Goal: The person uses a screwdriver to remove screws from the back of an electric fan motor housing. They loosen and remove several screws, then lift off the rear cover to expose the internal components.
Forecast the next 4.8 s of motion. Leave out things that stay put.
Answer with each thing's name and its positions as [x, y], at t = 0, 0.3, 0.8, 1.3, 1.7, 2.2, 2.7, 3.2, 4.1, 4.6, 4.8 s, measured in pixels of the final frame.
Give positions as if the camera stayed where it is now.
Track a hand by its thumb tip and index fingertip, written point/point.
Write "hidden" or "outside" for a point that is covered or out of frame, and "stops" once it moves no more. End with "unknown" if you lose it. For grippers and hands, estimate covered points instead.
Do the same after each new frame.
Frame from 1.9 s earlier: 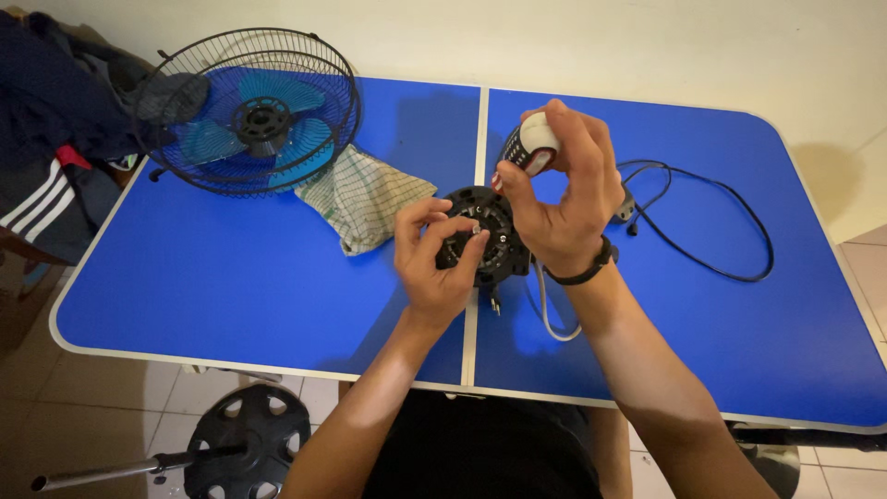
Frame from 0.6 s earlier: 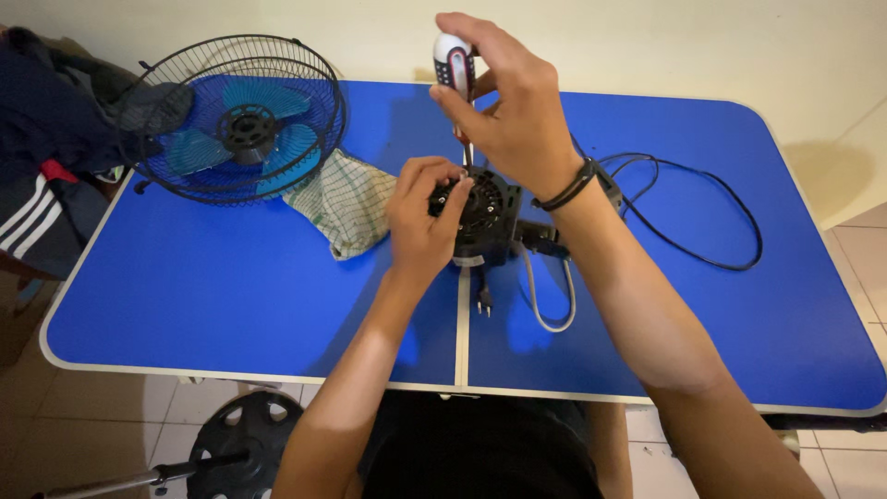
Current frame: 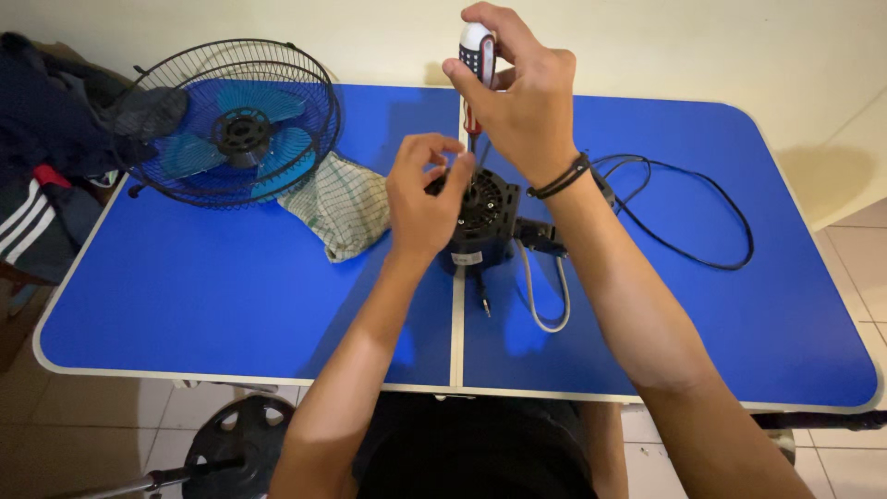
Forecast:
left hand: [467, 160]/[458, 153] [434, 93]/[460, 91] [461, 102]/[481, 120] [466, 114]/[483, 98] [468, 111]/[491, 111] [483, 117]/[483, 116] [469, 112]/[474, 105] [489, 128]/[477, 110] [485, 127]/[466, 116] [491, 136]/[489, 108] [484, 126]/[486, 120]
right hand: [450, 65]/[465, 17] [458, 67]/[468, 19] [467, 76]/[465, 24] [465, 37]/[478, 12] [464, 49]/[473, 3] [457, 54]/[474, 9] [468, 57]/[469, 7] [452, 59]/[473, 16] [462, 49]/[475, 8] [462, 64]/outside [470, 68]/outside

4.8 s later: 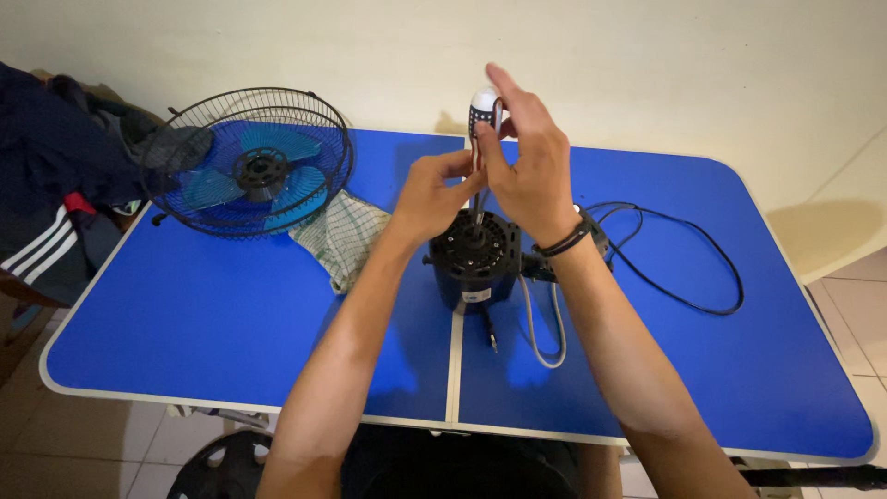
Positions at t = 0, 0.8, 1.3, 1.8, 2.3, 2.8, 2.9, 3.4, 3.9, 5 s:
left hand: [489, 172]/[492, 167] [493, 179]/[492, 166] [487, 172]/[473, 171] [497, 175]/[471, 175] [491, 170]/[491, 166] [501, 169]/[488, 166] [489, 167]/[493, 155] [486, 176]/[493, 166] [495, 179]/[486, 160] [490, 177]/[477, 167]
right hand: [479, 124]/[494, 63] [474, 110]/[485, 73] [458, 121]/[493, 70] [460, 123]/[493, 89] [475, 126]/[478, 72] [473, 113]/[493, 70] [482, 108]/[510, 62] [490, 106]/[495, 85] [474, 113]/[498, 74] [464, 123]/[483, 81]

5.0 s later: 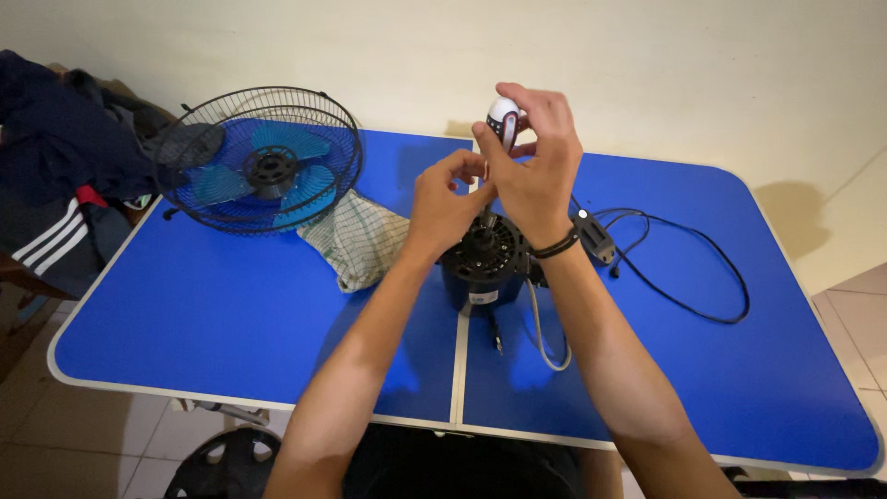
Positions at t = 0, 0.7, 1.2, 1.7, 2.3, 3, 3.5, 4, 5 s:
right hand: [478, 128]/[498, 87] [477, 132]/[501, 91] [495, 127]/[503, 84] [483, 130]/[501, 91] [482, 128]/[501, 93] [506, 122]/[508, 77] [479, 138]/[507, 74] [483, 143]/[516, 74] [480, 151]/[500, 127]

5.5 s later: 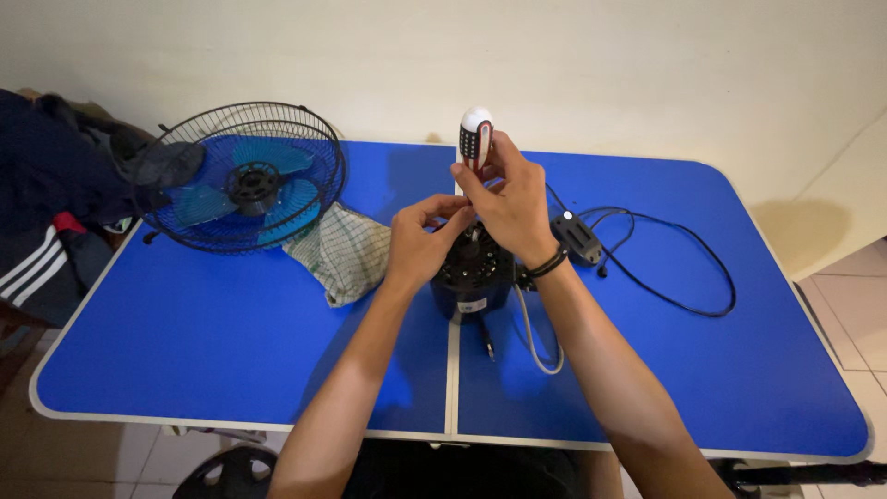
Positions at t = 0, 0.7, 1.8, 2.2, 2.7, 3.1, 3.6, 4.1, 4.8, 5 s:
screwdriver with stars-and-stripes handle: [473, 166] [468, 164] [499, 142] [502, 144] [496, 151] [510, 141] [481, 194] [489, 231] [480, 253] [485, 248]
black fan motor housing: [473, 274] [470, 247] [465, 239] [465, 240] [465, 238] [460, 230] [432, 203] [439, 191] [453, 193] [455, 191]
left hand: [470, 211]/[469, 203] [478, 254]/[462, 202] [469, 274]/[459, 195] [467, 270]/[461, 198] [467, 268]/[462, 201] [465, 260]/[455, 192] [452, 225]/[422, 172] [441, 193]/[408, 171] [447, 200]/[405, 184] [450, 209]/[411, 183]
right hand: [456, 167]/[470, 152] [455, 165]/[460, 142] [485, 131]/[488, 117] [491, 131]/[490, 122] [484, 142]/[482, 134] [501, 130]/[496, 124] [457, 201]/[470, 202] [471, 229]/[474, 244] [508, 195]/[477, 212] [505, 187]/[480, 201]

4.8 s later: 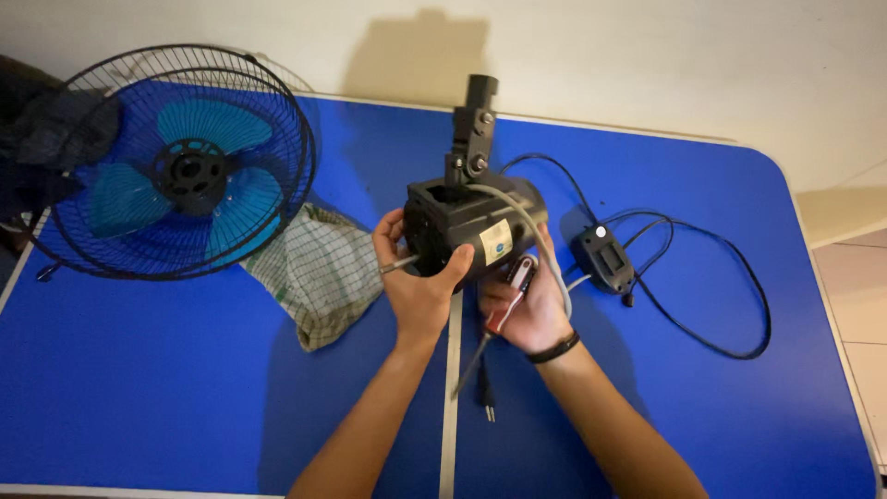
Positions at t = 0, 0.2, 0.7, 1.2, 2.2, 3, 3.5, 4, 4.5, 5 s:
screwdriver with stars-and-stripes handle: [503, 308] [509, 296] [531, 276] [541, 264] [526, 247] [542, 252] [534, 254] [530, 245] [503, 232] [538, 289]
black fan motor housing: [474, 225] [476, 219] [500, 207] [484, 220] [462, 217] [478, 189] [470, 196] [472, 163] [459, 161] [459, 161]
left hand: [468, 247]/[407, 209] [471, 262]/[415, 205] [421, 280]/[429, 215] [464, 285]/[444, 237] [461, 287]/[445, 245] [478, 210]/[451, 183] [455, 155]/[431, 191] [445, 118]/[407, 168] [418, 201]/[408, 219] [406, 303]/[403, 281]
right hand: [546, 227]/[503, 253] [542, 212]/[507, 231] [561, 200]/[528, 215] [504, 234]/[510, 204] [468, 248]/[491, 182] [530, 166]/[507, 170] [526, 161]/[508, 222] [503, 163]/[491, 194] [458, 232]/[494, 198] [473, 269]/[470, 261]

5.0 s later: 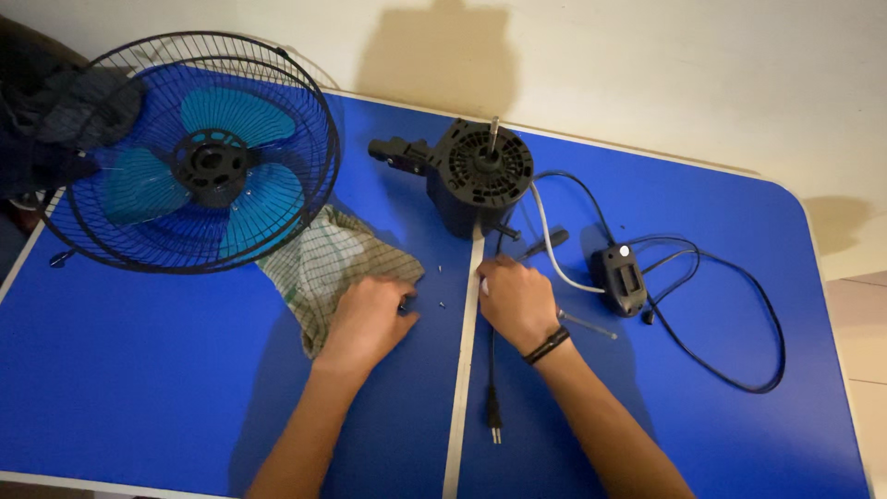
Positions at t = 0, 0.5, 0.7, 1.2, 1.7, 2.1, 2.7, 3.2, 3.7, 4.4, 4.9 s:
screwdriver with stars-and-stripes handle: [547, 310] [501, 317] [499, 315] [516, 297] [541, 258] [545, 269] [558, 274] [599, 387] outside [663, 386] [645, 379]
black fan motor housing: [480, 177] [480, 177] [480, 177] [480, 177] [475, 176] [480, 181] [497, 192] [528, 301] [548, 363] [559, 402] [557, 392]
black power cord with plug: [493, 413] [493, 413] [493, 413] [493, 413] [493, 413] [493, 413] [493, 413] [493, 413] [522, 445] [614, 291] [614, 291]
small silver screw: [405, 305] hidden hidden hidden [435, 263] stops
small silver screw: [442, 304] [436, 300] [436, 298] [436, 291] [436, 283] [436, 283] [436, 283] hidden hidden hidden hidden
left hand: [414, 316]/[412, 293] [416, 291]/[418, 280] [419, 286]/[425, 273] [440, 273]/[442, 252] [464, 222]/[417, 115] [457, 234]/[431, 179] [432, 233]/[418, 196] [466, 378]/[431, 328] [487, 440]/[440, 391] [512, 467]/[476, 420] [513, 445]/[467, 403]
right hand: [483, 285]/[480, 277] [441, 310]/[440, 303] [438, 305]/[437, 296] [461, 272]/[468, 256] [487, 238]/[518, 210] [470, 252]/[513, 219] [477, 260]/[519, 227] [512, 387]/[546, 338] [505, 481]/[541, 460] [614, 338]/[627, 335] [616, 329]/[612, 325]

